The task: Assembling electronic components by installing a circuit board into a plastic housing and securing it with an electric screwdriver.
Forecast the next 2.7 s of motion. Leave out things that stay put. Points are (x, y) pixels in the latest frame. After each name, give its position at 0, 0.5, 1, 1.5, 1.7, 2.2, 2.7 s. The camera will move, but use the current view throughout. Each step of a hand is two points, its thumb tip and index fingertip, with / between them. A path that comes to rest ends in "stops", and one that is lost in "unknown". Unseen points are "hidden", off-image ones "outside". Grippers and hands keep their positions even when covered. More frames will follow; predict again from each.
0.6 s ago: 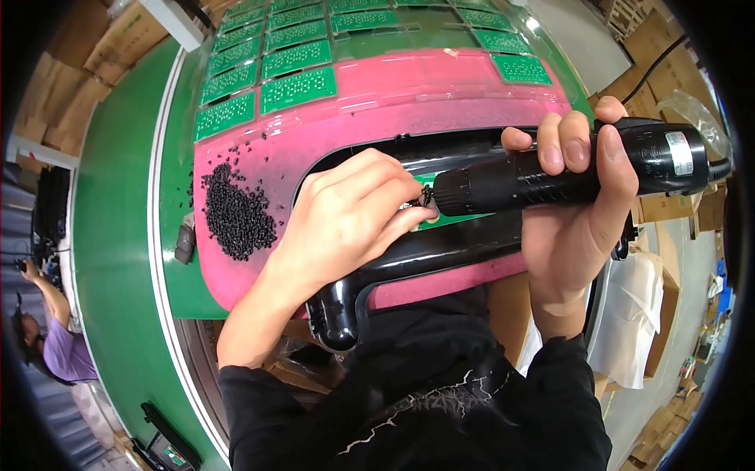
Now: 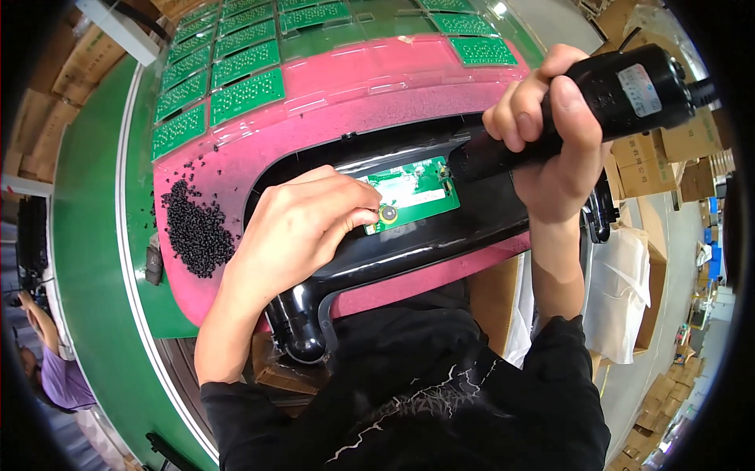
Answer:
black electric screwdriver: (569, 114) (544, 91) (541, 88) (537, 225) (523, 218) (490, 154) (499, 194)
left hand: (367, 219)/(364, 206) (371, 231)/(366, 218) (364, 225)/(365, 213) (374, 221)/(378, 209) (376, 221)/(377, 217) (353, 196)/(344, 188) (365, 209)/(358, 196)
right hand: (564, 81)/(542, 65) (516, 77)/(496, 58) (489, 83)/(469, 56) (678, 308)/(666, 166) (669, 288)/(638, 131) (507, 154)/(454, 82) (615, 220)/(532, 101)

